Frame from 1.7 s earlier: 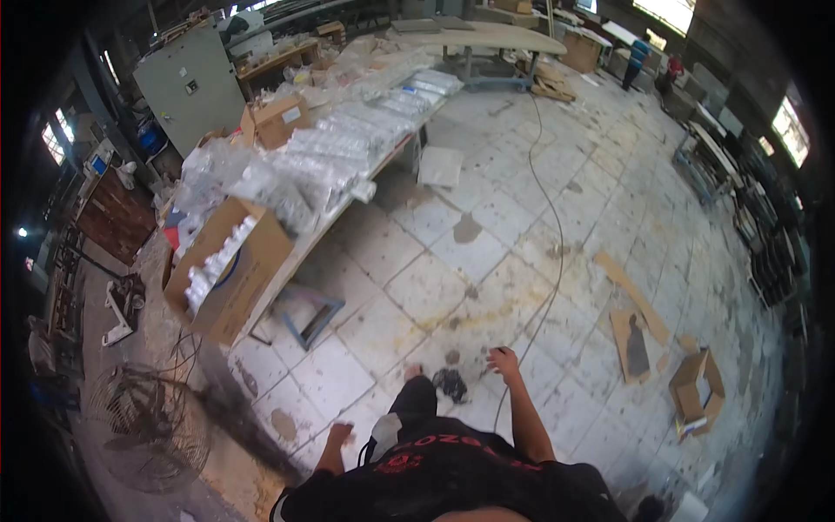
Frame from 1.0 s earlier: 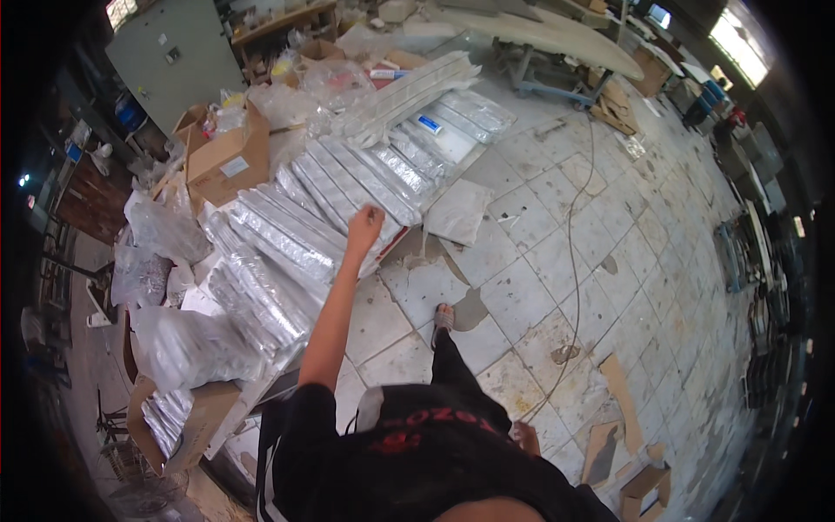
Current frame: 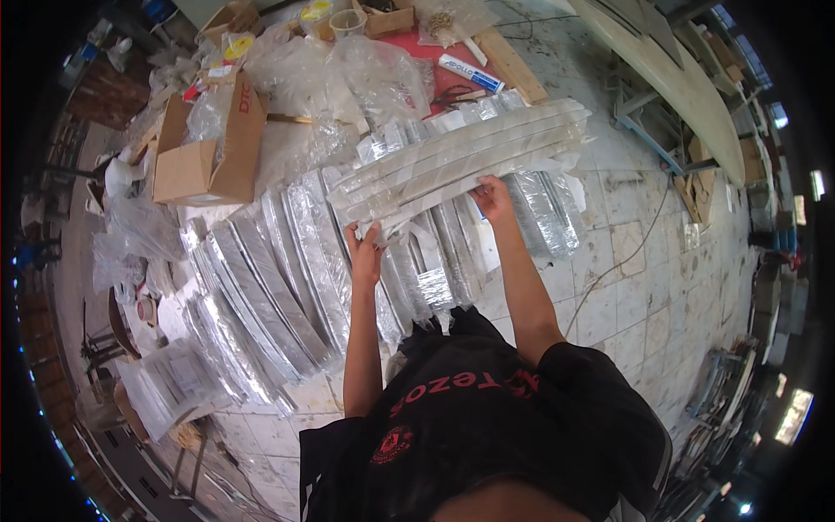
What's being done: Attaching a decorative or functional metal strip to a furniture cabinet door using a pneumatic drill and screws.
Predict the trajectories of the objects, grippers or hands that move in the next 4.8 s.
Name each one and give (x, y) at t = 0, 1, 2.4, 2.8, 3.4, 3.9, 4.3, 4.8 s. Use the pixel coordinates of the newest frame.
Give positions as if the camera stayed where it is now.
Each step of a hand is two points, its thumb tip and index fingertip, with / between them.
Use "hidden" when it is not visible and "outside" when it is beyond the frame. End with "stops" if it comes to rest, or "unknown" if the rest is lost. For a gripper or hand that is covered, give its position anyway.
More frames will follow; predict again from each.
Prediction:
wrapped bundle of metal strips: (457, 163) (457, 163) (521, 179) (468, 284) outside outside outside outside
long foam-wrapped metal strip: (459, 180) (479, 182) (550, 251) (545, 252) (307, 391) (237, 521) outside outside
long foam-wrapped metal strip: (457, 174) (474, 175) (543, 246) (541, 251) (305, 408) (237, 513) outside outside
left hand: (375, 227)/(362, 223) (370, 230)/(347, 222) (444, 224)/(439, 201) (429, 350)/(414, 335) outside outside outside outside
right hand: (482, 179)/(481, 174) (486, 186)/(483, 178) (537, 254)/(542, 242) (535, 269)/(532, 261) (322, 415)/(315, 402) (256, 510)/(247, 507) outside outside

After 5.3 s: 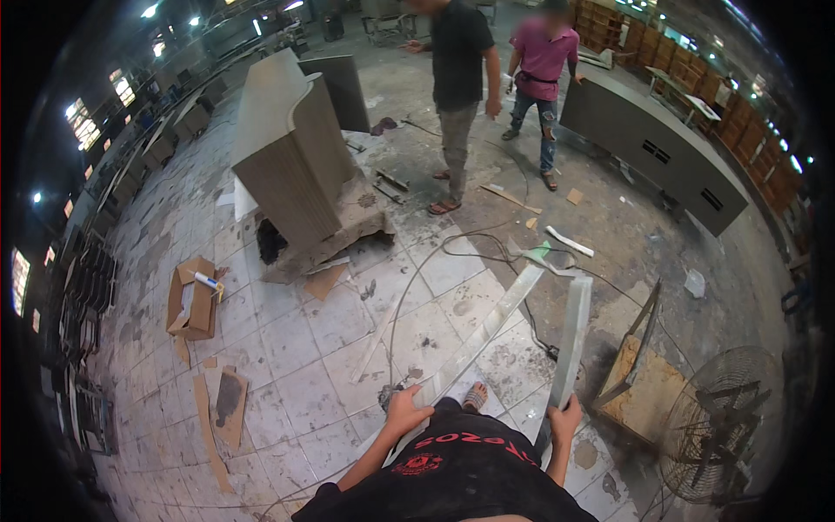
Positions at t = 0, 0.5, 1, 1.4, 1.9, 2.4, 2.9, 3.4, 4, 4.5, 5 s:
wrapped bundle of metal strips: (465, 355) (467, 313) (415, 373) (414, 406) (437, 360) (459, 355) (482, 304) (498, 295) (511, 288) (512, 271) (503, 246)
long foam-wrapped metal strip: (568, 365) (559, 331) (545, 358) (540, 358) (538, 354) (543, 351) (578, 307) (593, 273) (597, 248) (593, 245) (580, 219)
long foam-wrapped metal strip: (561, 364) (552, 331) (540, 359) (536, 359) (534, 354) (540, 351) (574, 307) (589, 272) (592, 249) (589, 245) (577, 222)
left hand: (430, 408)/(423, 390) (438, 358)/(430, 347) (415, 381)/(406, 379) (410, 425)/(395, 423) (429, 393)/(416, 392) (453, 364)/(440, 362) (477, 319)/(467, 321) (495, 306)/(484, 312) (514, 297)/(502, 305) (513, 284)/(506, 290) (510, 257)/(501, 262)
right hand: (553, 408)/(562, 400) (547, 371)/(560, 363) (546, 409)/(556, 406) (554, 348)/(564, 346) (549, 365)/(558, 363) (553, 365)/(560, 365) (573, 337)/(578, 338) (584, 315)/(585, 315) (593, 279)/(601, 282) (591, 271)/(597, 276) (594, 251)/(598, 252)

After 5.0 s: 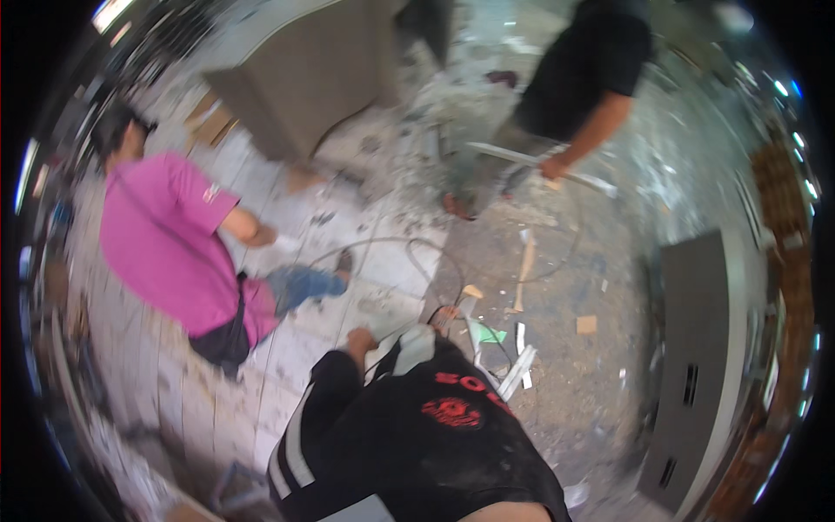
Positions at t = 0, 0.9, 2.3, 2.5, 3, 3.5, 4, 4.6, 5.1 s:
wrapped bundle of metal strips: (385, 330) (431, 320) (556, 238) (563, 226) (617, 180) (652, 149) (670, 143) (713, 196) (734, 231)
long foam-wrapped metal strip: (515, 376) (566, 329) (633, 267) (638, 263) (658, 227) (681, 199) (700, 212) (712, 234) (712, 247)
long foam-wrapped metal strip: (510, 373) (561, 327) (629, 265) (635, 261) (655, 225) (679, 196) (699, 209) (712, 232) (713, 247)
left hand: (374, 347)/(367, 341) (418, 334)/(407, 330) (542, 259)/(530, 258) (553, 250)/(541, 250) (600, 192)/(590, 191) (642, 149)/(635, 148) (664, 142)/(659, 141) (713, 183)/(710, 181) (735, 221)/(733, 220)
right hand: (479, 415)/(487, 417) (559, 365)/(562, 370) (624, 290)/(626, 294) (632, 276)/(630, 282) (657, 235)/(655, 241) (677, 202)/(678, 210) (696, 205)/(694, 214) (710, 220)/(706, 227) (714, 234)/(709, 236)

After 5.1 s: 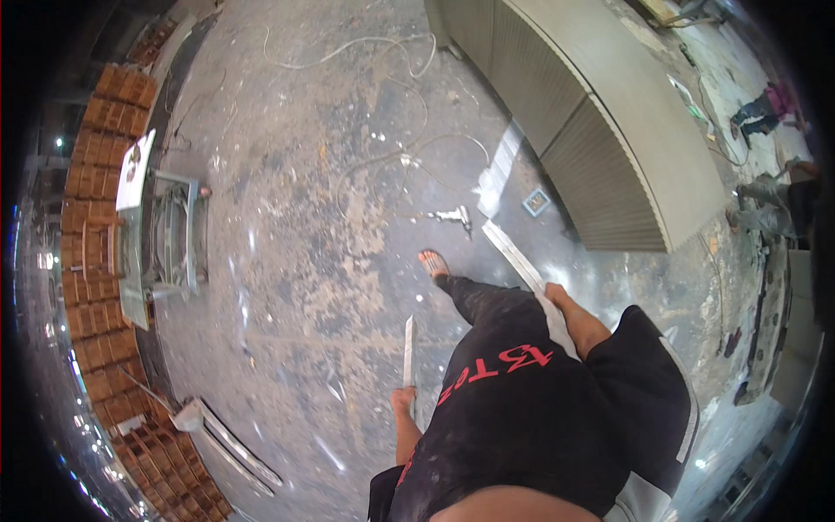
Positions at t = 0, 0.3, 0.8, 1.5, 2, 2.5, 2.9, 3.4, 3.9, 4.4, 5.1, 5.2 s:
wrapped bundle of metal strips: (408, 365) (342, 311) (291, 203) (331, 89) (364, 73) (373, 79) (385, 87) (379, 72) stops
long foam-wrapped metal strip: (528, 270) (460, 220) (407, 190) (410, 184) (416, 167) (416, 183) (440, 168) (470, 123) (446, 64) (422, 56) (388, 67) (387, 67)
long foam-wrapped metal strip: (523, 274) (454, 223) (400, 192) (407, 181) (415, 164) (415, 181) (438, 164) (467, 119) (441, 64) (416, 57) (384, 68) (384, 68)
left hand: (415, 389)/(411, 395) (347, 331)/(344, 338) (272, 219)/(268, 215) (311, 92)/(310, 86) (359, 81)/(356, 74) (367, 97)/(364, 89) (379, 103)/(374, 93) (425, 53)/(430, 52) (437, 38)/(446, 35) (414, 36)/(419, 33) (374, 38)/(379, 38) (365, 42)/(374, 42)
right hand: (536, 300)/(543, 291) (460, 251)/(471, 242) (398, 217)/(415, 214) (368, 192)/(382, 202) (393, 166)/(407, 172) (393, 177)/(405, 186) (418, 167)/(432, 174) (446, 132)/(459, 135) (439, 91)/(453, 89) (416, 80)/(426, 83) (417, 90)/(419, 93) (420, 87)/(422, 89)

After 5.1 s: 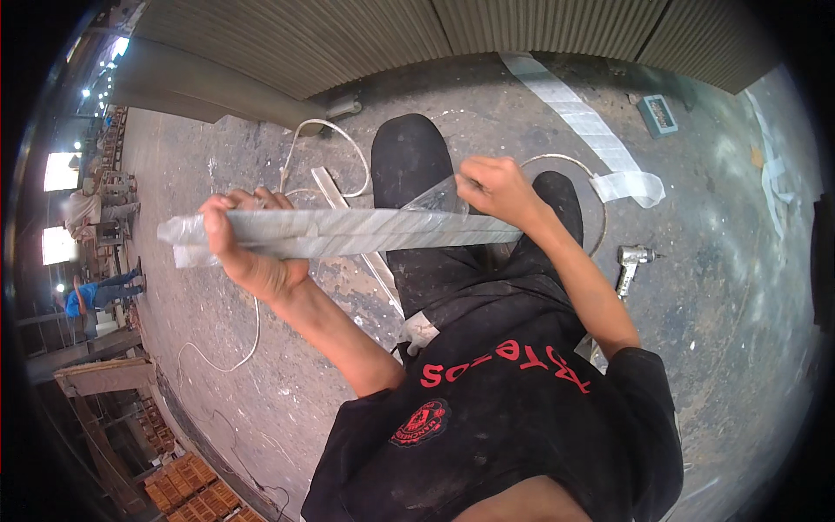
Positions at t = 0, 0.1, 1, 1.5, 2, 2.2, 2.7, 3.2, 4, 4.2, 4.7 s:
long foam-wrapped metal strip: (359, 224) (361, 231) (262, 194) (302, 136) (340, 174) (385, 159) (393, 192) (409, 161) (349, 82) (385, 109) (349, 127)
long foam-wrapped metal strip: (359, 241) (361, 245) (303, 214) (324, 167) (346, 193) (382, 184) (376, 217) (395, 190) (348, 119) (377, 136) (358, 158)
piece of clear plastic film: (438, 200) (433, 191) (559, 177) (554, 210) (523, 162) hidden hidden hidden (541, 118) (522, 141) (651, 193)
left hand: (208, 222)/(225, 206) (209, 271)/(229, 230) (59, 305)/(55, 259) (70, 226)/(87, 170) (88, 243)/(116, 177) (92, 240)/(106, 190) (80, 246)/(119, 151) (82, 243)/(116, 155) (107, 141)/(139, 76) (114, 137)/(159, 68) (96, 215)/(107, 162)
right hand: (460, 181)/(473, 181) (451, 170)/(461, 168) (569, 199)/(556, 174) (574, 209)/(567, 215) (520, 149)/(526, 143) (534, 137)/(518, 124) (473, 189)/(434, 224) (535, 187)/(526, 183) (582, 102)/(575, 121) (536, 116)/(540, 122) (675, 219)/(692, 217)

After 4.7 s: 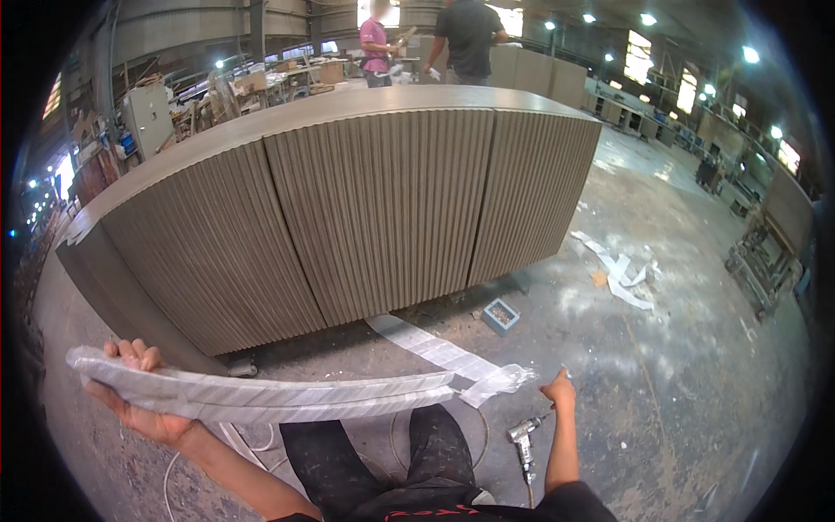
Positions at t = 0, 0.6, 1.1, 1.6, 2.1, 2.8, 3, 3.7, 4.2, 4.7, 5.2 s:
long foam-wrapped metal strip: (287, 391) (304, 397) (320, 461) (301, 313) (330, 394) (312, 372) (300, 333) (352, 307) (422, 354) (396, 374) (403, 359)
long foam-wrapped metal strip: (287, 411) (272, 436) (289, 488) (159, 495) (245, 515) (230, 461) stops
piece of clear plastic film: (515, 380) (543, 405) stops
piece of clear plastic film: hidden hidden hidden hidden hidden hidden hidden (296, 196) (633, 221) (791, 385) (534, 446)
left hand: (105, 380)/(120, 348) (207, 371)/(227, 352) (284, 463)/(296, 460) unknown
right hand: (541, 385)/(555, 373) (378, 444)/(377, 442) (354, 478)/(364, 473) (346, 379)/(350, 356) (353, 425)/(364, 407) (344, 415)/(358, 393) (316, 365)/(340, 336) (417, 102)/(428, 113) (716, 143)/(717, 150) unknown

